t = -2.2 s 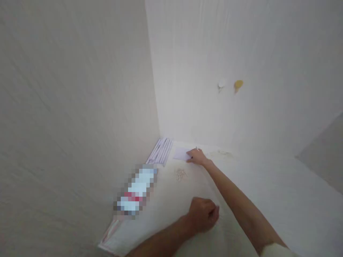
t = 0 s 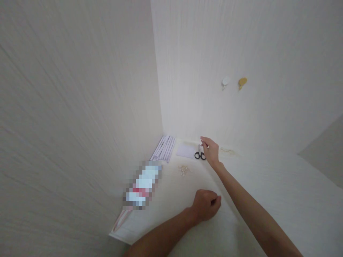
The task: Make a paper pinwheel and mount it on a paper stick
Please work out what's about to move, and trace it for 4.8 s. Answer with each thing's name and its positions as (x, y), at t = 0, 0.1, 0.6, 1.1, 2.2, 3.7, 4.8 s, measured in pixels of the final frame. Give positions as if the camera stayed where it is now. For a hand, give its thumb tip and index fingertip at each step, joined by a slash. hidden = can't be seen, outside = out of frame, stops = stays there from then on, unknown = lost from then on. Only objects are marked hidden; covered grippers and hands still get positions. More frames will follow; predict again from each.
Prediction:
pale lavender square paper sheet: (194, 139) (199, 140) (209, 164) (201, 171) (204, 177) (200, 179) (211, 189)
left hand: (219, 198)/(212, 207) (217, 195)/(210, 203) (193, 161)/(206, 166) (199, 168)/(201, 166) (203, 173)/(196, 179) (201, 169)/(202, 172) (212, 181)/(209, 185)
right hand: (203, 142)/(199, 138) (209, 147)/(203, 142) (223, 174)/(217, 165) (215, 181)/(207, 171) (210, 184)/(208, 184) (207, 181)/(209, 186) (214, 177)/(216, 181)

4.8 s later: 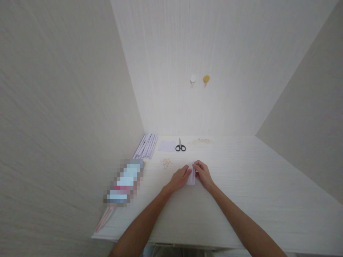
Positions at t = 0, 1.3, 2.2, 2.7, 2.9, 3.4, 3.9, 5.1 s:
pale lavender square paper sheet: (191, 176) (191, 176) (191, 172) (192, 172) (192, 171) (194, 169) (186, 164) (186, 164)
left hand: (191, 169)/(190, 173) (192, 172)/(186, 171) (193, 172)/(186, 171) (193, 173)/(186, 171) (194, 173)/(186, 171) (188, 167)/(186, 171) (176, 158)/(177, 158) (175, 157)/(176, 156)
right hand: (193, 164)/(195, 168) (192, 164)/(194, 167) (193, 164)/(192, 165) (194, 164)/(192, 166) (194, 163)/(193, 165) (201, 159)/(200, 162) (199, 160)/(198, 159) (199, 160)/(198, 159)

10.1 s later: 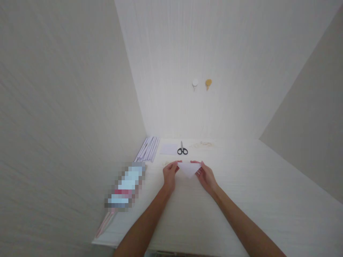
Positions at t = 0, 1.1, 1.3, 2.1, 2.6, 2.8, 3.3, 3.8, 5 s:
pale lavender square paper sheet: (189, 168) (190, 170) (190, 169) (190, 171) (191, 174) (192, 171) (195, 181) (195, 180) (198, 176)
left hand: (177, 162)/(180, 162) (180, 162)/(184, 163) (180, 162)/(185, 163) (179, 163)/(183, 165) (182, 164)/(185, 169) (183, 165)/(187, 167) (194, 175)/(194, 181) (193, 173)/(193, 180) (190, 171)/(189, 179)
right hand: (201, 161)/(195, 162) (201, 162)/(196, 162) (201, 162)/(197, 162) (202, 163)/(197, 165) (200, 163)/(197, 168) (202, 162)/(198, 165) (199, 166)/(195, 170) (198, 166)/(195, 171) (200, 165)/(203, 172)

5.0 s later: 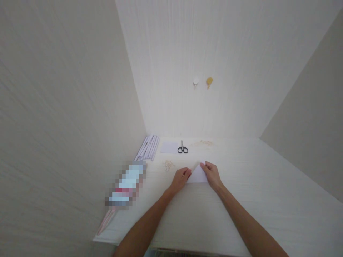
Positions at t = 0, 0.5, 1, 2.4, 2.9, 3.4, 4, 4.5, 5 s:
pale lavender square paper sheet: (198, 175) (199, 174) (201, 172) (196, 180) (196, 180) (197, 180) (196, 180) (200, 177) (205, 171)
right hand: (201, 164)/(203, 170) (202, 163)/(208, 171) (205, 161)/(207, 168) (193, 167)/(193, 167) (195, 166)/(195, 166) (197, 166)/(198, 165) (196, 165)/(196, 168) (202, 162)/(204, 168) (214, 158)/(213, 163)

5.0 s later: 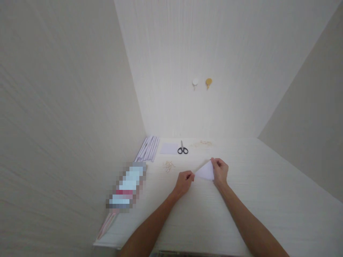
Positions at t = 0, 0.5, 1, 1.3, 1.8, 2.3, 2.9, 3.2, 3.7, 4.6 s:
pale lavender square paper sheet: (206, 171) (200, 177) (196, 176) (201, 170) (197, 163) (198, 162) (195, 163) (195, 166) (192, 169) (198, 170)
left hand: (192, 175)/(192, 182) (194, 170)/(192, 178) (192, 170)/(190, 177) (191, 169)/(191, 176) (186, 167)/(185, 173) (182, 163)/(186, 172) (190, 170)/(190, 161) (197, 176)/(194, 163) (186, 164)/(187, 172) (190, 167)/(190, 172)
right hand: (215, 158)/(213, 162) (202, 162)/(204, 169) (197, 166)/(201, 173) (206, 161)/(210, 169) (200, 165)/(201, 169) (202, 163)/(205, 169) (199, 166)/(203, 172) (197, 167)/(203, 173) (197, 167)/(198, 173) (197, 166)/(198, 167)

